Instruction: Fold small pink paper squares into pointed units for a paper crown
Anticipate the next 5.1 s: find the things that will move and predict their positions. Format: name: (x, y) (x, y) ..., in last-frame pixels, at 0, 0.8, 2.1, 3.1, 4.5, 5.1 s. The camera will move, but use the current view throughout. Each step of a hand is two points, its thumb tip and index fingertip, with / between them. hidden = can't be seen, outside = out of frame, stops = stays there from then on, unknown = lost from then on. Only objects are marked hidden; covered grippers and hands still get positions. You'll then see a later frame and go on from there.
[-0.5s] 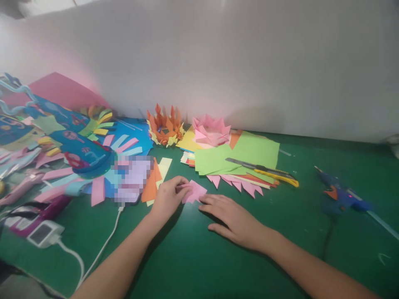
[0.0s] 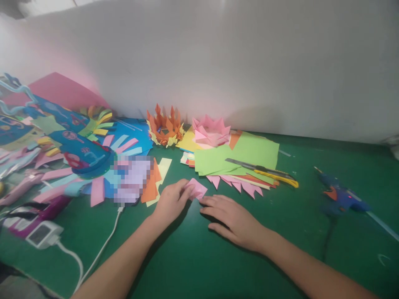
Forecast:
small pink paper square: (195, 190) (210, 204) (216, 204) (214, 204) (216, 197) (216, 200)
left hand: (203, 189)/(200, 198) (226, 207)/(218, 206) (230, 211)/(219, 208) (225, 212)/(216, 212) (220, 211)/(228, 213) (229, 210)/(223, 208)
right hand: (222, 229)/(213, 216) (228, 210)/(229, 213) (226, 210)/(230, 214) (228, 205)/(228, 212) (234, 196)/(236, 204) (234, 197)/(235, 204)

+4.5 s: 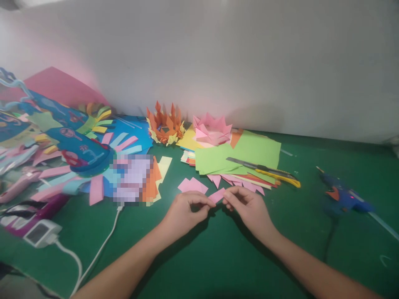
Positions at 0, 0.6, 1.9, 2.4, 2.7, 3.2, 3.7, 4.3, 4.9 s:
small pink paper square: (217, 197) (216, 199) (217, 209) (212, 207) (213, 204) stops
left hand: (221, 211)/(229, 212) (230, 209)/(224, 208) (230, 212)/(224, 204) (219, 209)/(222, 213) (221, 211)/(225, 215) (218, 211)/(222, 212) (221, 212)/(223, 214) (220, 213)/(223, 217) (221, 215)/(223, 220)
right hand: (235, 196)/(237, 203) (235, 197)/(236, 204) (234, 208)/(229, 212) (228, 217)/(225, 217) (227, 219)/(226, 222) (225, 210)/(227, 215) (225, 209)/(228, 214) (225, 208)/(229, 213) (234, 217)/(224, 216)

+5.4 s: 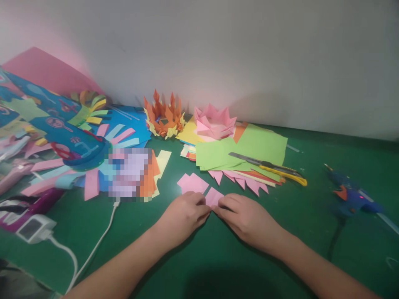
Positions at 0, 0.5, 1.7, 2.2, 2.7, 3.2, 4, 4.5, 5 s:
small pink paper square: (213, 198) (213, 198) (220, 209) (221, 210) (221, 210) (221, 211) (222, 212) (221, 212) (222, 209)
left hand: (222, 214)/(222, 215) (222, 216)/(217, 221) (222, 217)/(228, 217) (221, 217)/(230, 213) (219, 217)/(230, 215) (219, 218)/(229, 218) (219, 217)/(229, 216) stops
right hand: (234, 216)/(227, 215) (236, 218)/(229, 219) (232, 200)/(227, 202) (232, 200)/(230, 205) (232, 200)/(231, 206) (233, 202)/(228, 206) (233, 205)/(229, 208) (239, 206)/(232, 209) (247, 201)/(234, 201)

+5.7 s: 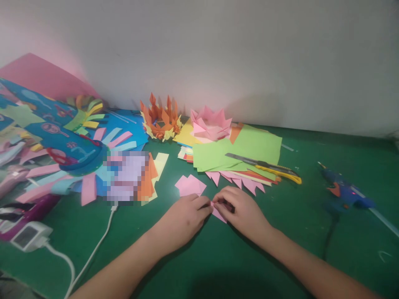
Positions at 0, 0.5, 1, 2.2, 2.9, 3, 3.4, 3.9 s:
small pink paper square: (218, 213) (218, 214) (218, 214) (214, 207) (215, 205) (214, 202) stops
right hand: (230, 206)/(229, 210) (231, 209)/(228, 213) (231, 209)/(230, 213) (231, 219)/(225, 212) (232, 214)/(227, 215) (232, 213)/(228, 215) (233, 210)/(230, 214) (232, 208)/(232, 211)

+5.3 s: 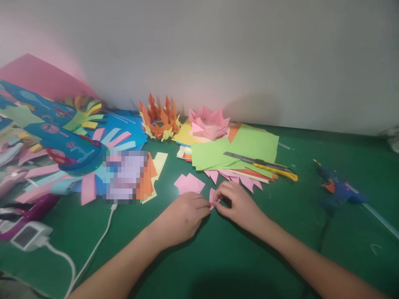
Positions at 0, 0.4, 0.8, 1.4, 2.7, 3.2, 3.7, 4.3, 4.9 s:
left hand: (216, 215)/(225, 220) (218, 214)/(228, 217) (216, 216)/(230, 216) (222, 227)/(239, 216) (221, 226)/(238, 214) stops
right hand: (229, 201)/(229, 207) (231, 200)/(229, 202) (239, 193)/(232, 195) (236, 196)/(227, 191) (233, 196)/(227, 187) (231, 198)/(227, 196) (232, 198)/(225, 197) (235, 201)/(224, 200) (236, 200)/(230, 202)

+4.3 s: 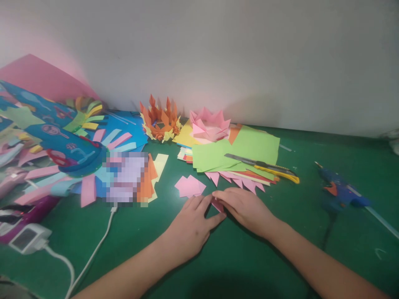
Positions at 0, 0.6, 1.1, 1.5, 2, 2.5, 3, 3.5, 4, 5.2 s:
small pink paper square: (218, 204) (218, 204) (218, 203) (218, 204) (218, 203) (214, 202) (208, 205) (208, 206) (208, 207) (209, 216)
small pink paper square: (196, 185) (196, 185) (196, 185) (196, 185) (196, 185) (196, 185) (196, 185) (200, 185) (205, 183) (204, 183)
small pink paper square: (181, 184) (181, 184) (181, 184) (181, 184) (181, 184) (181, 184) (181, 184) (185, 182) stops
left hand: (220, 228)/(238, 216) (220, 229)/(239, 218) (221, 227)/(238, 218) (224, 228)/(239, 218) (222, 228)/(239, 218) (217, 217)/(233, 213) (216, 207)/(214, 204) (218, 208)/(217, 204) (217, 208)/(213, 205) (217, 213)/(220, 215)
right hand: (236, 204)/(225, 202) (237, 203)/(231, 205) (235, 202)/(230, 205) (236, 202)/(231, 206) (236, 200)/(229, 200) (235, 204)/(229, 206) (228, 220)/(221, 215) (228, 223)/(221, 218) (227, 227)/(219, 219) (225, 231)/(220, 223)

